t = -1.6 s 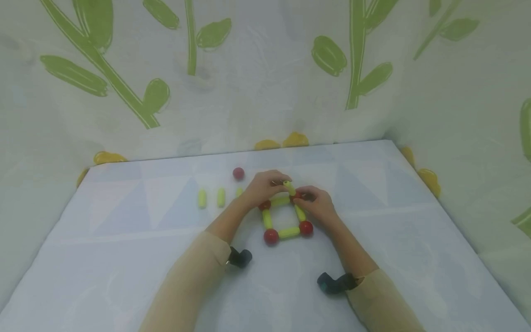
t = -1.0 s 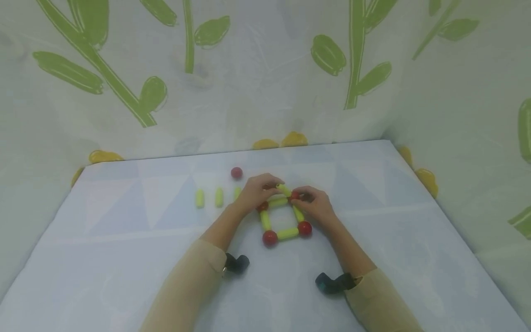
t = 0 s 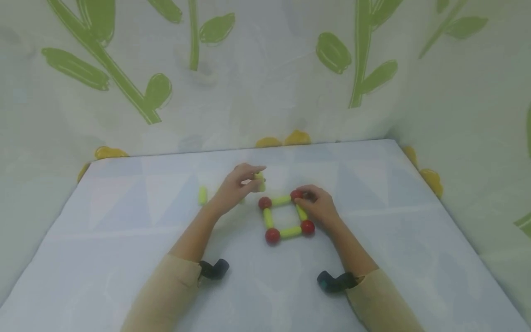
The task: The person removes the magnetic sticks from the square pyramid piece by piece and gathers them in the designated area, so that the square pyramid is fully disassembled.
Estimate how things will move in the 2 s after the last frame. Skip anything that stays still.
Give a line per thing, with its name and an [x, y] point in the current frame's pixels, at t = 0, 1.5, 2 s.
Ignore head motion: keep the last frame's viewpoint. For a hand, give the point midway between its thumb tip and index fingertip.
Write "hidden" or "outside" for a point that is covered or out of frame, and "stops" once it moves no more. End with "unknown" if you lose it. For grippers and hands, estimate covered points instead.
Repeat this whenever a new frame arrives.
yellow-green magnetic stick: [261, 182] [196, 187] [190, 196]
left hand: [261, 176] [195, 186] [189, 196]

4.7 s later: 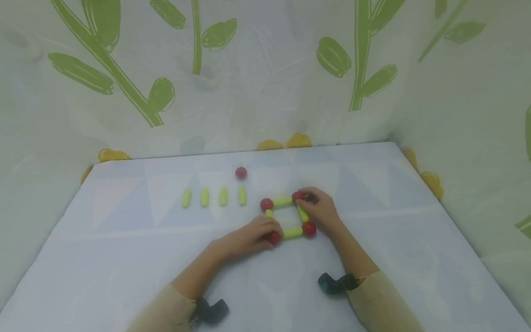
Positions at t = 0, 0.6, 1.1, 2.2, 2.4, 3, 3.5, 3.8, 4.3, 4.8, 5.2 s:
red magnetic ball: [274, 237] [269, 227] [248, 201] [222, 172] stops
yellow-green magnetic stick: [270, 214] [270, 214] [270, 214] [270, 214] [270, 214] [270, 214] [270, 214] [270, 214] [271, 221] [270, 226] [259, 232]
left hand: [277, 246] [272, 232] [249, 202] [221, 172] [222, 171] [218, 168] [234, 178] [258, 200] [271, 220] [272, 227] [261, 234]

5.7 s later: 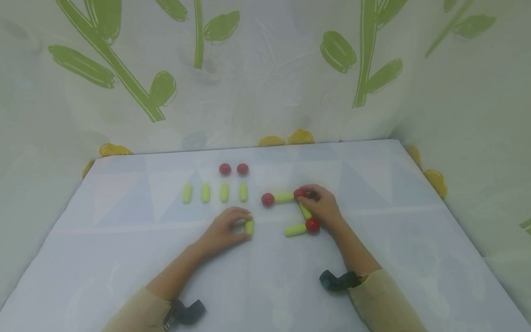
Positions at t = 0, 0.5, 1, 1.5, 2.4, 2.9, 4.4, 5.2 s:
yellow-green magnetic stick: [295, 230] [295, 230] [295, 230] [295, 230] [298, 237] [297, 238] [258, 223] [224, 222]
left hand: [249, 229] [247, 227] [246, 227] [262, 229] [303, 238] [303, 239] [261, 225] [225, 225]

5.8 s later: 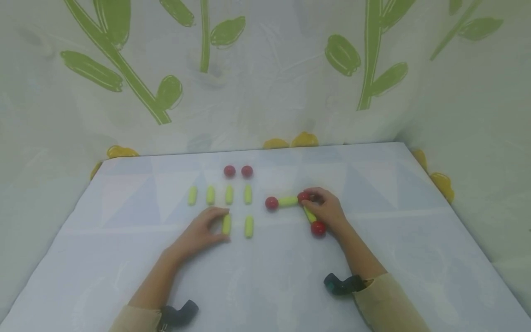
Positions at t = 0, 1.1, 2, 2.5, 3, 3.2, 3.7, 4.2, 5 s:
red magnetic ball: [271, 203] [272, 204] [272, 204] [259, 195] [229, 186] [215, 178] [210, 170] stops
left hand: [227, 226] [275, 206] [277, 205] [262, 196] [229, 182] [215, 175] [208, 168] [208, 168] [223, 175]

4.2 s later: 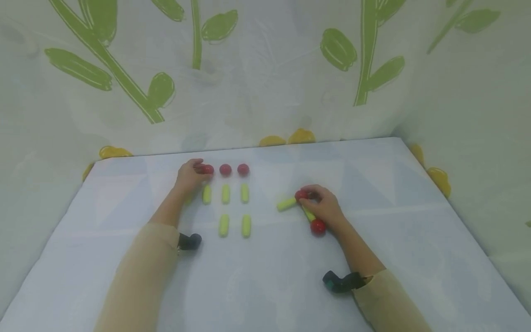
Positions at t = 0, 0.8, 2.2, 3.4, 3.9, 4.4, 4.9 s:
yellow-green magnetic stick: [286, 204] [286, 204] [287, 219] [278, 222] [245, 218] [210, 222] [201, 225]
left hand: [203, 167] [218, 175] [290, 219] [282, 224] [247, 220] [213, 223] [202, 226]

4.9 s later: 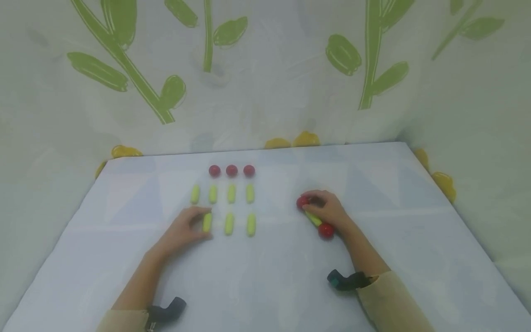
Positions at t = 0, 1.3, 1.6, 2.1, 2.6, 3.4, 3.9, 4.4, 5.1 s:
red magnetic ball: [303, 202] [301, 203] [299, 204] [295, 206] [296, 218] [289, 218] [269, 199] [235, 174] [197, 167]
red magnetic ball: [326, 231] [325, 228] [322, 229] [325, 226] [331, 217] stops
left hand: [209, 223] [271, 206] [298, 204] [299, 209] [299, 220] [292, 220] [270, 198] [236, 174] [195, 164]
right hand: [302, 202] [308, 208] [313, 221] [317, 225] [321, 216] [319, 219] stops

